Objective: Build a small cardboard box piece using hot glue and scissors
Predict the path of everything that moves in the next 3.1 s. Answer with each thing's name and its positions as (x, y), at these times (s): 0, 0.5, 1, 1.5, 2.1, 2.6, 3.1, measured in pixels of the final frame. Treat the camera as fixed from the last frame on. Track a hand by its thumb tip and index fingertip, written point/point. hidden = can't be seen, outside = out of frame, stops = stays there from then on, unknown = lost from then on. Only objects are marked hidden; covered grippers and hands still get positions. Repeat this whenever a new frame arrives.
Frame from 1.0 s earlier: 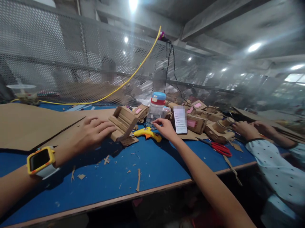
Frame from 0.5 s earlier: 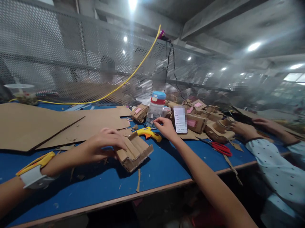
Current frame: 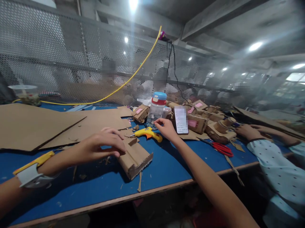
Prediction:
small folded cardboard box piece: (135, 158) (135, 158) (128, 163) stops
large creased cardboard sheet: (34, 126) (34, 126) (34, 126) (34, 126) (34, 126) (34, 126) (10, 120)
flat cardboard sheet with notched edge: (98, 123) (98, 123) (98, 123) (96, 114) (101, 114) stops
left hand: (119, 155)/(125, 154) (123, 163)/(133, 158) unknown

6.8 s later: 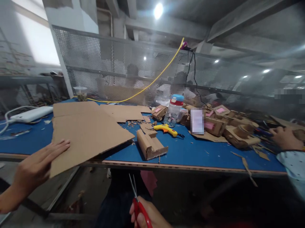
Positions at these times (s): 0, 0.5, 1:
large creased cardboard sheet: (85, 133) (81, 136) (76, 140)
right hand: (136, 214)/(131, 217) (139, 211)/(127, 211) (135, 205)/(124, 207)

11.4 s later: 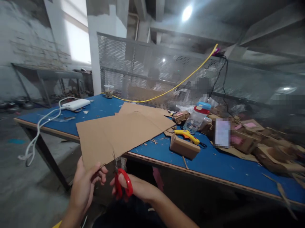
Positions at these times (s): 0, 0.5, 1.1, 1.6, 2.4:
red-handled scissors: (121, 177) (122, 173) (120, 178) (121, 175) (127, 175)
left hand: (106, 162)/(95, 156) (101, 165)/(91, 158) (101, 166)/(92, 159) (100, 158)/(89, 151) (103, 160)/(91, 154)
right hand: (119, 175)/(112, 190) (117, 163)/(117, 187) (111, 177)/(116, 187) (108, 170)/(118, 183) (111, 172)/(121, 183)

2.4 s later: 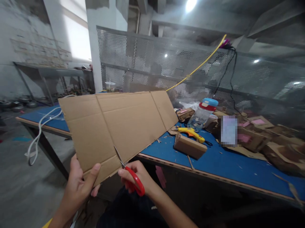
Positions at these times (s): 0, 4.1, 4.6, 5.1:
red-handled scissors: (130, 175) (164, 204) (167, 199) (174, 175)
right hand: (113, 173)/(124, 183) outside/(173, 209) (160, 226)/(174, 204) (164, 189)/(173, 185)

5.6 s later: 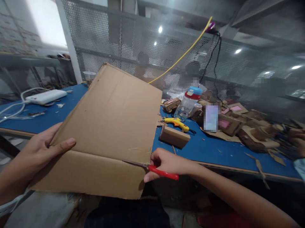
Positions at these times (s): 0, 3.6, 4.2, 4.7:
red-handled scissors: (153, 169) hidden (142, 175) (139, 173)
large creased cardboard sheet: (109, 132) (110, 138) (111, 140) (116, 144)
left hand: (81, 143)/(78, 123) (146, 188)/(154, 174) (141, 186)/(150, 166) (89, 121)/(90, 127)

